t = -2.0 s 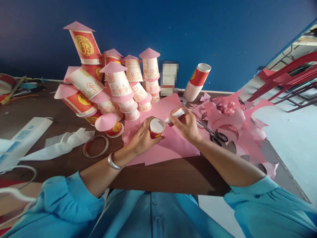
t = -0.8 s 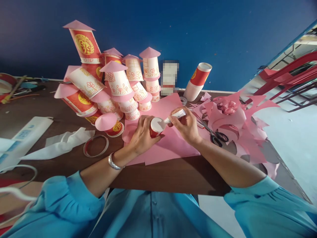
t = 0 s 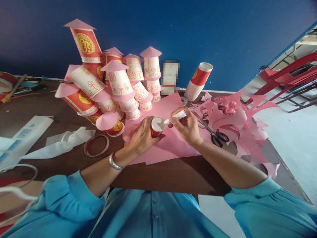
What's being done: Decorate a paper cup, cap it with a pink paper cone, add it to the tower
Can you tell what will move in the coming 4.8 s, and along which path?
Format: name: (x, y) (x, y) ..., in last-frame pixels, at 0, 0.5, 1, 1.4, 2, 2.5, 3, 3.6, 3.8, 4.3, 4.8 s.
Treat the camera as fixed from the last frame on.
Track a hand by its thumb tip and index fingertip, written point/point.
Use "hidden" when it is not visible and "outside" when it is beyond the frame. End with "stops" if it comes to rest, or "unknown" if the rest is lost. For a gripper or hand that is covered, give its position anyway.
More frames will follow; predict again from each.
white glue tube: (177, 117) (178, 116) (177, 118) (178, 117) (178, 117) (178, 117) (178, 117) (175, 126) (175, 128) (172, 133) (173, 132)
right hand: (168, 116)/(174, 118) (171, 115)/(176, 116) (168, 117)/(176, 120) (169, 116)/(176, 119) (170, 116)/(177, 118) (170, 116)/(177, 118) (170, 116)/(177, 119) (167, 126)/(173, 128) (167, 128)/(172, 129) (163, 135)/(167, 132) (165, 134)/(168, 132)

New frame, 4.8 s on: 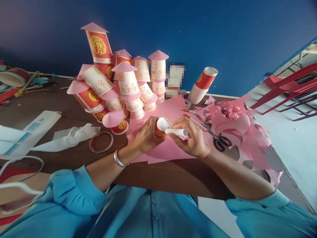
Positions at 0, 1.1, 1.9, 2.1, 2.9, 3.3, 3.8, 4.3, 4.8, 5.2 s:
short red paper cup: (162, 128) (163, 129) (165, 136) (168, 134) (168, 134) (163, 130) (161, 127) (163, 128) (165, 132) (166, 133)
white glue tube: (177, 132) (176, 134) (175, 129) (181, 123) (182, 120) (182, 120) (182, 123) (184, 119) (176, 124) (178, 127)
left hand: (162, 133)/(160, 124) (162, 136)/(162, 126) (164, 138)/(169, 127) (165, 139)/(168, 129) (164, 139)/(168, 127) (163, 134)/(162, 124) (163, 132)/(161, 121) (166, 135)/(163, 124) (167, 137)/(167, 127) (168, 136)/(168, 127)
right hand: (169, 134)/(172, 132) (168, 136)/(170, 133) (166, 131)/(171, 129) (172, 125)/(177, 124) (172, 121)/(180, 121) (173, 121)/(181, 122) (175, 124)/(179, 123) (177, 121)/(180, 118) (166, 128)/(172, 125) (169, 130)/(173, 128)

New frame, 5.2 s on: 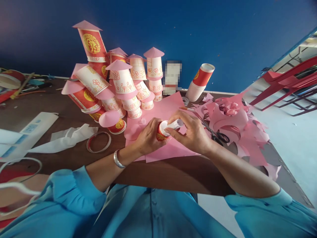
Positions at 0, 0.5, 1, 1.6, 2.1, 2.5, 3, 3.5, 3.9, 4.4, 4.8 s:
white glue tube: (174, 124) (172, 125) (180, 113) (170, 123) (164, 123) (163, 121) (163, 122) (178, 105) (178, 120) (178, 119) (173, 122)
left hand: (165, 134)/(165, 125) (165, 135)/(165, 125) (169, 137)/(164, 118) (167, 133)/(163, 126) (160, 129)/(158, 125) (158, 128)/(156, 123) (158, 127)/(155, 125) (152, 119)/(152, 113) (142, 122)/(144, 120) (145, 121)/(146, 119) (144, 124)/(148, 120)
right hand: (166, 128)/(169, 126) (165, 128)/(168, 127) (178, 111)/(178, 111) (169, 124)/(168, 125) (175, 116)/(167, 119) (174, 119)/(174, 116) (173, 120)/(172, 118) (183, 107)/(186, 104) (184, 119)/(182, 116) (181, 119)/(177, 116) (167, 138)/(161, 118)

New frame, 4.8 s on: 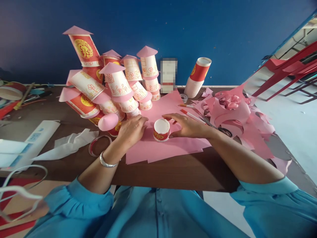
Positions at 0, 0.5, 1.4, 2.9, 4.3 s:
short red paper cup: (161, 130) (161, 130) (164, 132) (170, 140) (162, 129)
left hand: (144, 125)/(147, 121) (150, 132)/(156, 116) (168, 139)/(163, 124) (169, 148)/(171, 123) (165, 134)/(156, 111)
right hand: (168, 138)/(160, 118) (171, 136)/(162, 120) (170, 122)/(170, 125) (161, 130)/(167, 131) (168, 124)/(158, 121)

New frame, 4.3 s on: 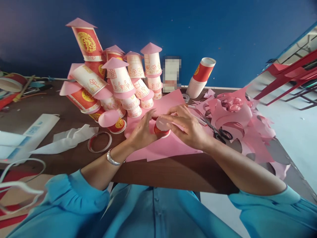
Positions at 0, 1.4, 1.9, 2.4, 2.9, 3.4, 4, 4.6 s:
white glue tube: hidden (179, 117) (179, 117) (179, 117) (179, 117) (179, 117) (179, 117) (168, 111)
left hand: (165, 133)/(158, 109) (161, 130)/(155, 111) (164, 134)/(155, 109) (137, 135)/(138, 123) (140, 141)/(143, 130) (136, 158)/(133, 139) (144, 129)/(147, 127) (158, 112)/(161, 110)
right hand: (169, 123)/(159, 119) (167, 141)/(158, 142) (164, 139)/(165, 140) (157, 158)/(155, 159) (155, 158)/(152, 157) (157, 150)/(156, 152) (179, 114)/(176, 110) (173, 114)/(171, 108)

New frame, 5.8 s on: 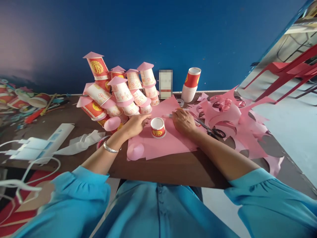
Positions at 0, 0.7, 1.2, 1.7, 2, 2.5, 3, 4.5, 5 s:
pink paper cone: (136, 151) (136, 166) (134, 167) (140, 165) (140, 165) (140, 155) (156, 117) (157, 123) (157, 124)
left hand: (148, 121)/(153, 117) (136, 172)/(140, 157) (135, 167)/(139, 163) (145, 125)/(143, 121) (141, 129)/(141, 128) (138, 159)/(137, 162) (152, 112)/(151, 117) (153, 120)/(149, 124) (153, 120)/(149, 124)
right hand: (174, 116)/(171, 117) (172, 119)/(168, 112) (173, 116)/(170, 110) (165, 117)/(167, 124) (164, 128)/(157, 123) (162, 133)/(154, 129) (163, 121)/(167, 128) stops

